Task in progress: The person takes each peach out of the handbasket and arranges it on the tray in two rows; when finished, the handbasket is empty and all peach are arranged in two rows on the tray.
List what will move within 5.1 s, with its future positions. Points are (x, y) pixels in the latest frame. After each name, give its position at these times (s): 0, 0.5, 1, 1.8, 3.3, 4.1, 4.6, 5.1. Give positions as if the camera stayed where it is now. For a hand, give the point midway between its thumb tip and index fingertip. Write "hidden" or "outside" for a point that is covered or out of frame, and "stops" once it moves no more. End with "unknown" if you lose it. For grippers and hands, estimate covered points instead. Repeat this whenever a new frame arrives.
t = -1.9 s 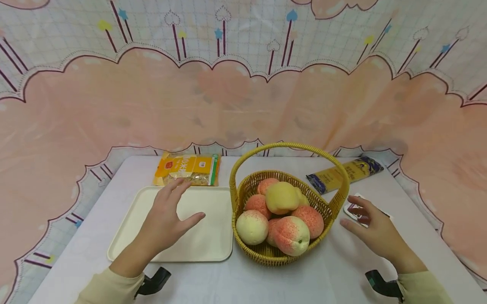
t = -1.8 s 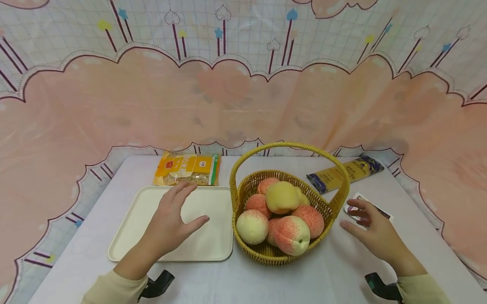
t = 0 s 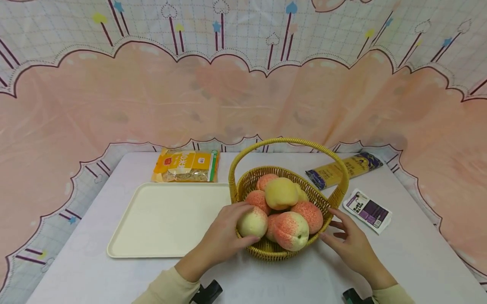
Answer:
pale cream peach with pink blush: (252, 223) (253, 223) (252, 222) (239, 222) (176, 202) (140, 186) (143, 187) (145, 190)
left hand: (251, 223) (253, 222) (251, 222) (236, 222) (171, 202) (134, 185) (140, 184) (141, 187)

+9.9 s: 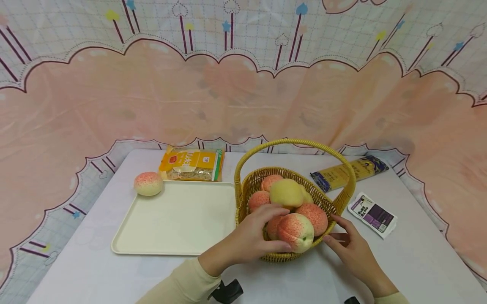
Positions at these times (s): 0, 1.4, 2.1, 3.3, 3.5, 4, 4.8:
red-pink and cream peach: (295, 233) (295, 233) (292, 233) (282, 234) (273, 231) (242, 227) (198, 204)
left hand: (285, 229) (290, 227) (287, 231) (280, 231) (272, 229) (240, 225) (193, 202)

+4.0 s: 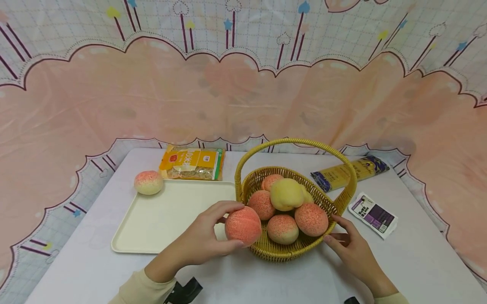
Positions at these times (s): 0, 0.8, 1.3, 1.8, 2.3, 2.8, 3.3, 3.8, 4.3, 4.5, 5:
red-pink and cream peach: (243, 226) (198, 203) (183, 189) (173, 184) (171, 180) (175, 182) (178, 184) (179, 184) (175, 184) stops
left hand: (240, 225) (193, 201) (178, 187) (168, 181) (166, 178) (170, 180) (174, 181) (173, 180) (167, 179) stops

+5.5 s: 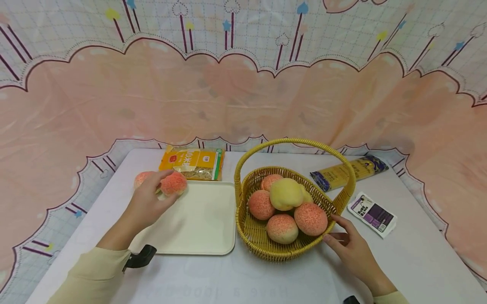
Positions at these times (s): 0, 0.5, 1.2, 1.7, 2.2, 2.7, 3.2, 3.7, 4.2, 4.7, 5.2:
yellow peach with red spot: (286, 194) (286, 194) (286, 194) (286, 194) (286, 194) (286, 193) (287, 194) (287, 195) (289, 195) (289, 200) (289, 204)
left hand: (171, 184) (195, 195) (233, 214) (256, 211) (273, 200) (279, 189) (279, 186) (279, 193) (282, 191) (283, 197) (286, 200)

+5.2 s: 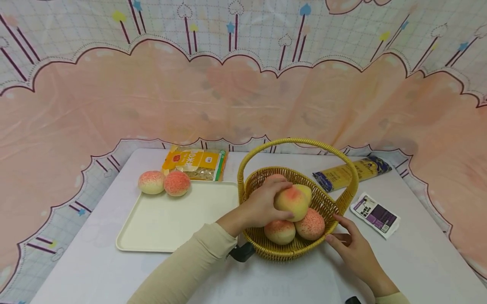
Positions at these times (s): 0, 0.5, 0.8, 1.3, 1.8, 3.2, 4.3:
yellow peach with red spot: (291, 204) (290, 211) (288, 212) (281, 213) (260, 213) (208, 190) (206, 185)
left hand: (288, 200) (289, 205) (287, 206) (279, 207) (257, 209) (204, 187) (200, 181)

